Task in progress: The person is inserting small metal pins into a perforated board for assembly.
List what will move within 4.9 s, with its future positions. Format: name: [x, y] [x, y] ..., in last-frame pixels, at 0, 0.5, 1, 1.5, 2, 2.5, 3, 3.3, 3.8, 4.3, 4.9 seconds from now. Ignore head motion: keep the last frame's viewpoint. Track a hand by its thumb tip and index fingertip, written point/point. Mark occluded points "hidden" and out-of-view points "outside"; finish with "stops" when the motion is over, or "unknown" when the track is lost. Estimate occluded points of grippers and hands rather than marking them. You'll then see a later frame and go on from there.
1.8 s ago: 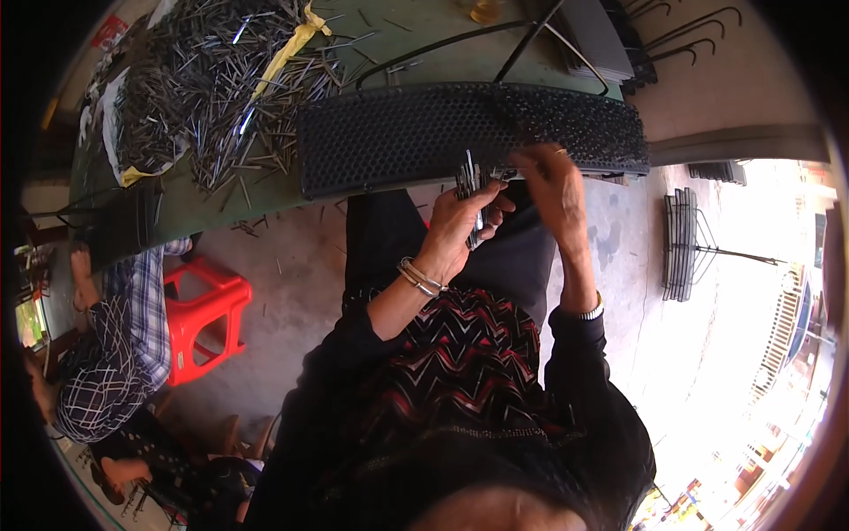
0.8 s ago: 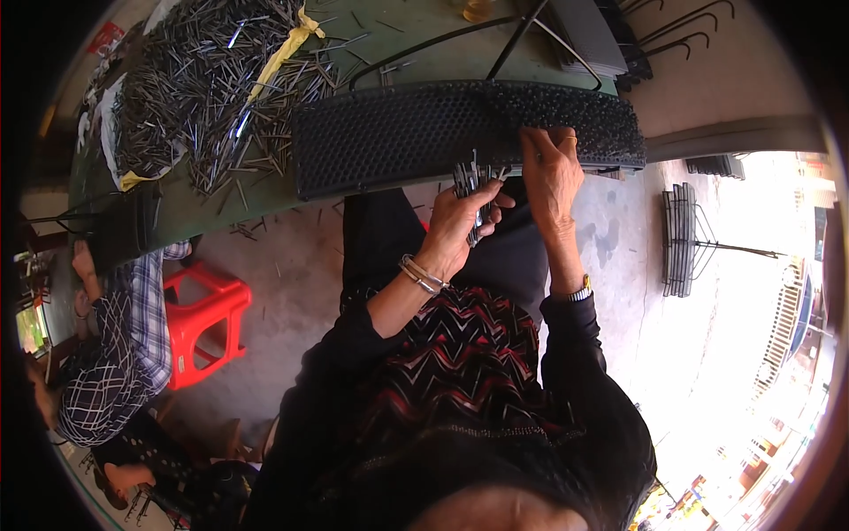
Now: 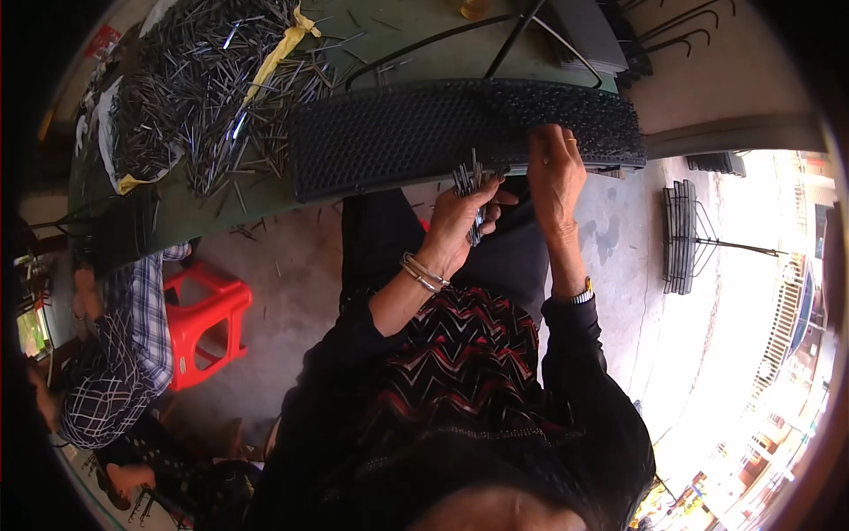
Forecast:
bundle of small metal pins: [471, 194] [476, 195] [475, 195] [476, 193] [469, 195] [361, 175] [255, 175] [267, 169] [282, 150] [292, 133] [514, 200]
black perforated board with wire hanger: [468, 129] [468, 129] [468, 129] [468, 129] [468, 129] [468, 129] [470, 126] [477, 128] [486, 124] [496, 120] [503, 111]
left hand: [497, 179]/[502, 182] [500, 184]/[503, 188] [502, 188]/[505, 189] [504, 190]/[506, 191] [487, 179]/[497, 181] [382, 161]/[392, 168] [272, 158]/[274, 163] [283, 156]/[278, 176] [298, 145]/[290, 168] [315, 120]/[317, 133] [518, 212]/[526, 213]
right hand: [538, 135]/[540, 130] [511, 177]/[510, 175] [516, 179]/[514, 183] [521, 179]/[518, 183] [556, 147]/[560, 145] [554, 144]/[552, 139] [542, 152]/[546, 149] [516, 170]/[490, 181] [517, 165]/[483, 163] [521, 156]/[496, 170] [336, 170]/[335, 156]

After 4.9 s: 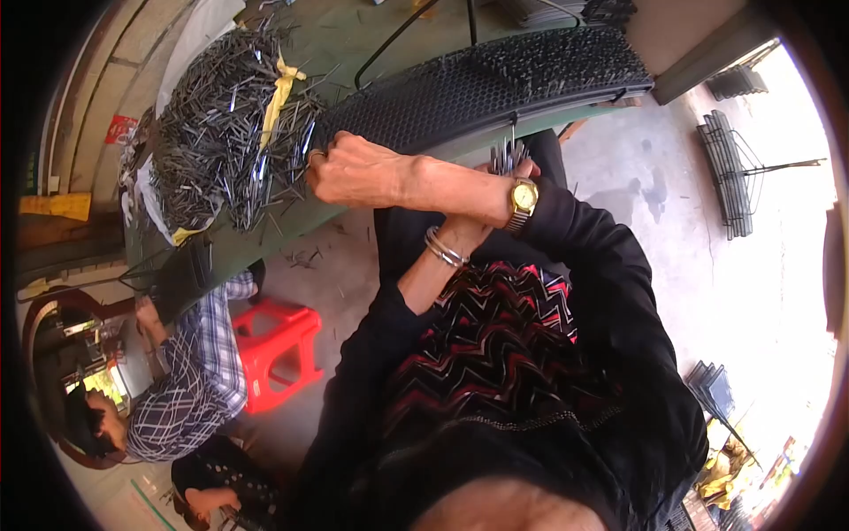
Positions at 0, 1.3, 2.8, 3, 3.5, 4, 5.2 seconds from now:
bundle of small metal pins: [508, 162] [451, 160] [444, 149] [444, 150] [457, 159] stops
left hand: [513, 172]/[525, 171] [467, 145]/[484, 154] [465, 141]/[480, 149] [464, 138]/[477, 147] [465, 139]/[481, 146] [466, 149]/[483, 153] [472, 143]/[487, 153]
right hand: [336, 180]/[332, 169] [415, 76]/[411, 72] [475, 128]/[479, 132] [477, 129]/[481, 133] [499, 57]/[500, 55] [487, 56]/[490, 52] [478, 134]/[479, 135]

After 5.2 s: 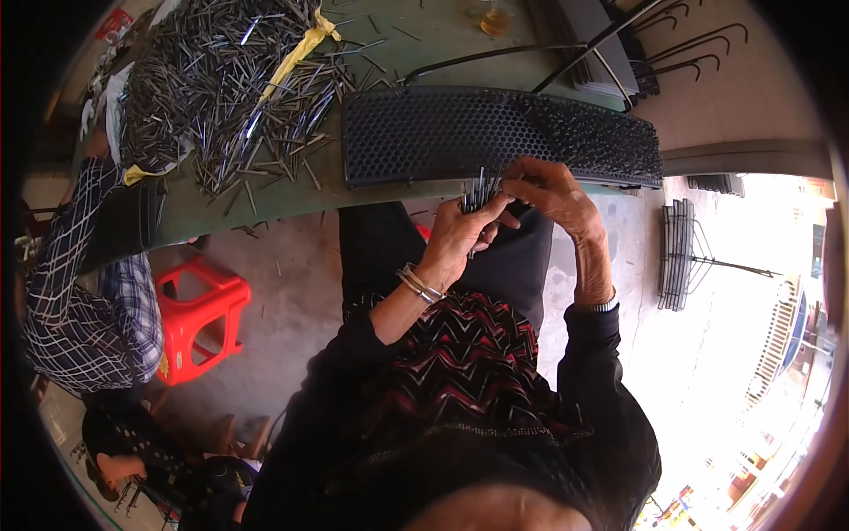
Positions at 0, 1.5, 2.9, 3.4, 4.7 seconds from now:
bundle of small metal pins: [478, 202] [486, 208] [484, 217] stops
right hand: [512, 186]/[509, 185] [551, 114]/[551, 112] [555, 111]/[557, 113] stops

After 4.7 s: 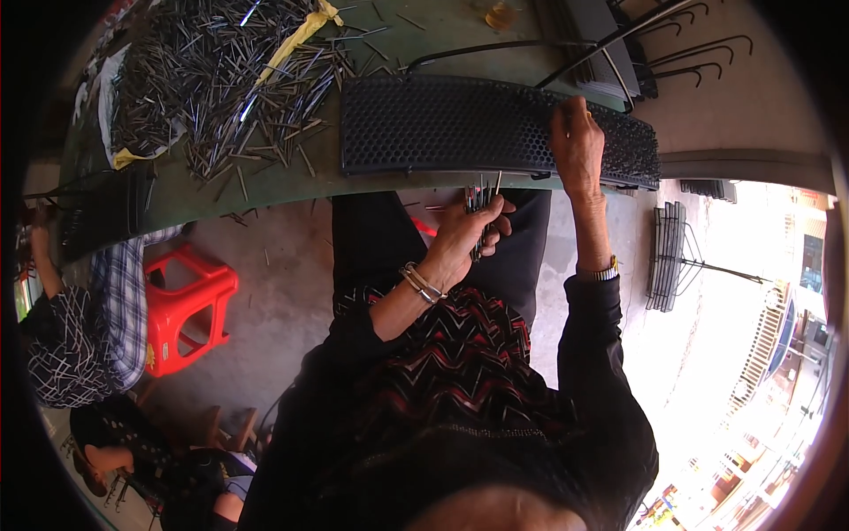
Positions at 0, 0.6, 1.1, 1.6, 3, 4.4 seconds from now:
right hand: [559, 110]/[565, 108] [562, 108]/[566, 108] [560, 107]/[566, 109] [559, 110]/[563, 107] [553, 104]/[559, 103] [544, 128]/[554, 115]

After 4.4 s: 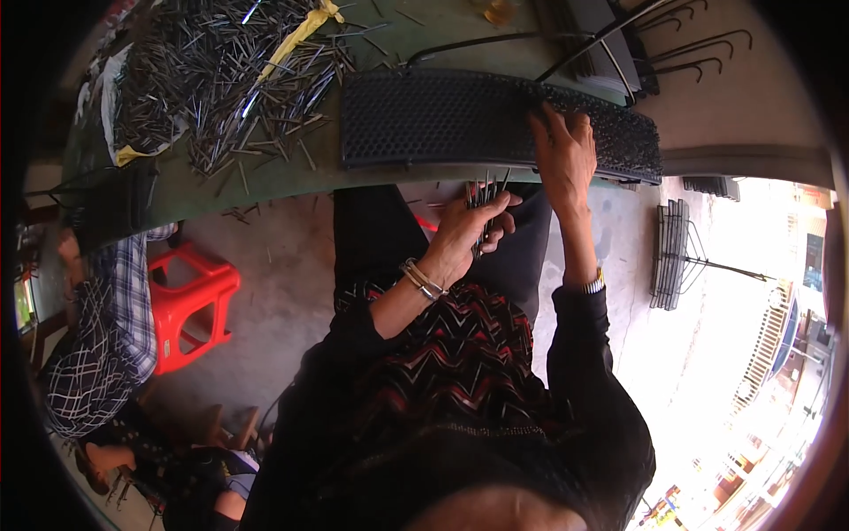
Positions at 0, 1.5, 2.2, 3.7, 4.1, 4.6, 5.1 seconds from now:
bundle of small metal pins: [482, 208] [487, 199] [480, 179] [485, 196] [476, 189] [488, 203] [490, 211]
left hand: [508, 195]/[514, 194] [517, 191]/[523, 198] [507, 175]/[507, 189] [513, 180]/[519, 187] [495, 169]/[502, 176] [512, 185]/[520, 192] [520, 194]/[522, 199]
right hand: [542, 120]/[551, 107] [528, 161]/[526, 159] [551, 166]/[546, 164] [529, 178]/[525, 169] [584, 143]/[589, 140] [568, 140]/[572, 137] [536, 190]/[534, 189]

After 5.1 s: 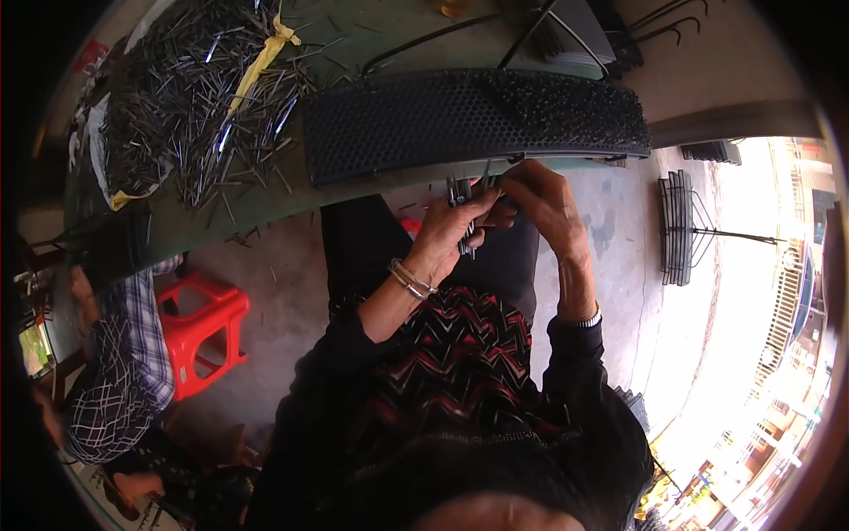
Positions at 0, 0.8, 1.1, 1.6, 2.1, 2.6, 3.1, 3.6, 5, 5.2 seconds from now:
bundle of small metal pins: [464, 210] [468, 213] [468, 215] [470, 219] [472, 222] [476, 222] [473, 221] [461, 206] [454, 201] [455, 190]
left hand: [492, 189]/[497, 193] [493, 189]/[502, 199] [493, 193]/[498, 196] [496, 200]/[497, 197] [506, 205]/[509, 211] [507, 204]/[510, 207] [503, 200]/[508, 204] [486, 175]/[492, 186] [470, 168]/[480, 180] [469, 157]/[480, 164]
right hand: [510, 181]/[509, 180] [553, 126]/[557, 123] [552, 122]/[556, 118] [547, 125]/[548, 120] [518, 177]/[514, 172] [560, 134]/[563, 133] [521, 188]/[515, 181] [508, 201]/[505, 186] [526, 99]/[523, 99] [517, 82]/[520, 78]

